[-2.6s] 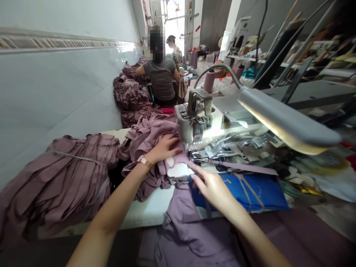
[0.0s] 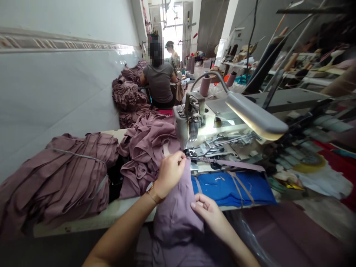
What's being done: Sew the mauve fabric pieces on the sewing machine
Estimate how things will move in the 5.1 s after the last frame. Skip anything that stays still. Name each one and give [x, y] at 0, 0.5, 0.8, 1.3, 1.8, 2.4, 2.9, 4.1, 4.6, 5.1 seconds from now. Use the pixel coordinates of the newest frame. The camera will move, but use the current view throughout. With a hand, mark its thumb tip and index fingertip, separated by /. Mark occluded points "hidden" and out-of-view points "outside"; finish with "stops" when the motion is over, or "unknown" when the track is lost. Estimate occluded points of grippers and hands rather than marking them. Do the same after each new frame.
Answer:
mauve fabric piece: [179, 208] [189, 214] [189, 209] [186, 203] [191, 199] [183, 199] [184, 189] [177, 166] [177, 178] [170, 158]
left hand: [184, 159]/[187, 160] [181, 178]/[193, 170] [180, 170]/[190, 164] [180, 152]/[184, 152] [174, 213]/[188, 207] [176, 177]/[169, 193] [180, 158]/[176, 154] [168, 188]/[167, 193] [161, 159]/[161, 165] [159, 130]/[159, 134]
right hand: [191, 203]/[196, 208] [207, 224]/[209, 228] [210, 208]/[211, 215] [206, 207]/[208, 212] [213, 223]/[198, 216] [201, 240]/[195, 236] [201, 220]/[204, 225] [194, 202]/[192, 204] [204, 200]/[199, 201] [194, 179]/[191, 171]

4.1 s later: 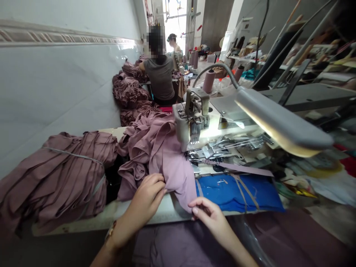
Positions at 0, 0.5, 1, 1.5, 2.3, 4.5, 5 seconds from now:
mauve fabric piece: [177, 171] [176, 185] [169, 163] [160, 144] [175, 197] [183, 210] [182, 199]
left hand: [166, 194]/[166, 198] [159, 163]/[159, 168] [158, 131]/[158, 135] [152, 108]/[153, 112] [181, 184]/[195, 176] unknown
right hand: [195, 210]/[192, 210] [205, 207]/[200, 207] [195, 184]/[192, 175] [193, 174]/[189, 164] [181, 209]/[179, 209] outside/[187, 256] outside/[181, 254]

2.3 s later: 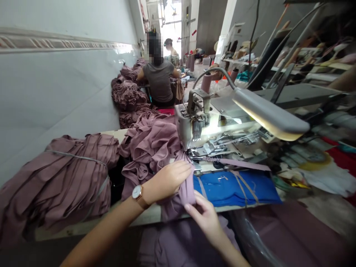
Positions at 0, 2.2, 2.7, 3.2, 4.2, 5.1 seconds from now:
mauve fabric piece: [179, 193] [188, 203] [186, 194] [186, 195] [182, 183] [174, 164]
right hand: [185, 203]/[183, 204] outside/[194, 244] outside/[186, 247] [229, 263]/[222, 260] [202, 194]/[204, 198] [191, 181]/[192, 185]

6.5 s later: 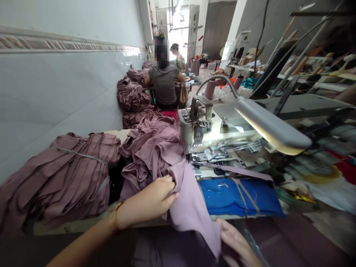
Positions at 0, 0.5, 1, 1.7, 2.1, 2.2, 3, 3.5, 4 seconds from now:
mauve fabric piece: [186, 194] [181, 173] [177, 161] [165, 150] [158, 148] [156, 149] [153, 149] stops
mauve fabric piece: hidden [180, 249] [180, 249] [180, 249] [180, 249] [180, 249] [188, 258] [182, 259] [178, 240]
left hand: [179, 191]/[173, 197] [174, 160]/[172, 163] [171, 150]/[176, 145] [183, 166]/[189, 162] [159, 156]/[156, 157] [159, 161]/[158, 158] [184, 241]/[189, 242] [179, 204]/[184, 204] [180, 178]/[181, 178]
right hand: [220, 233]/[216, 239] [207, 201]/[207, 200] [195, 180]/[193, 173] [195, 176]/[191, 167] [199, 242]/[191, 225] [198, 241]/[189, 226] [198, 241]/[191, 239] [190, 210]/[188, 200] [187, 193]/[187, 184]

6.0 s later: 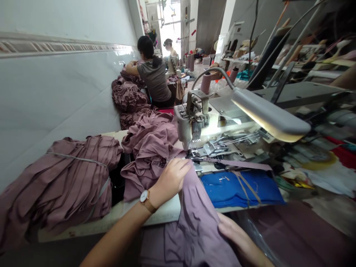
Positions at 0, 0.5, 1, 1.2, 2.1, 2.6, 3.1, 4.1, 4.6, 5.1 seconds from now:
mauve fabric piece: [196, 219] [192, 207] [193, 202] [188, 208] [182, 191] [179, 176] [178, 178] [177, 174] [166, 150] [154, 151]
left hand: [184, 173]/[195, 166] [181, 160]/[189, 156] [185, 213]/[202, 221] [180, 228]/[182, 215] [171, 152]/[168, 161] [171, 134]/[170, 134] [177, 195]/[178, 198] [166, 147]/[165, 153] [164, 119]/[166, 121] [136, 137]/[134, 126]
right hand: [220, 224]/[203, 210] [210, 216]/[199, 211] [215, 214]/[201, 203] [222, 245]/[211, 236] [204, 213]/[206, 212] [197, 187]/[198, 174] [200, 215]/[199, 220] [206, 192]/[203, 192] [199, 176]/[192, 170] [193, 175]/[189, 175]

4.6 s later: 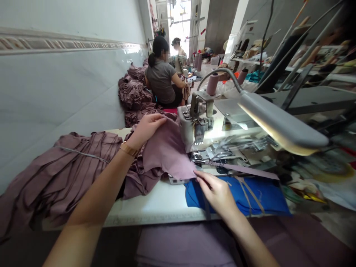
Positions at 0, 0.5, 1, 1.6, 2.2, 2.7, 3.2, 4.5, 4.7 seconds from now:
mauve fabric piece: [167, 151] [155, 151] [164, 189] [180, 193] [178, 192] [180, 187] [174, 208] [186, 204] [185, 198]
left hand: [167, 119]/[169, 121] [138, 135]/[137, 125] [146, 181]/[148, 173] [179, 178]/[189, 175] [182, 170]/[193, 166] [174, 166]/[179, 160] [132, 178]/[134, 187] [180, 183]/[183, 181] [181, 163]/[181, 170]
right hand: [199, 179]/[193, 172] [194, 177]/[190, 177] [174, 190]/[174, 181] [192, 182]/[196, 173] [192, 182]/[192, 165] [198, 189]/[197, 187] [195, 252]/[181, 247] [216, 249]/[210, 247] [217, 234]/[220, 246]

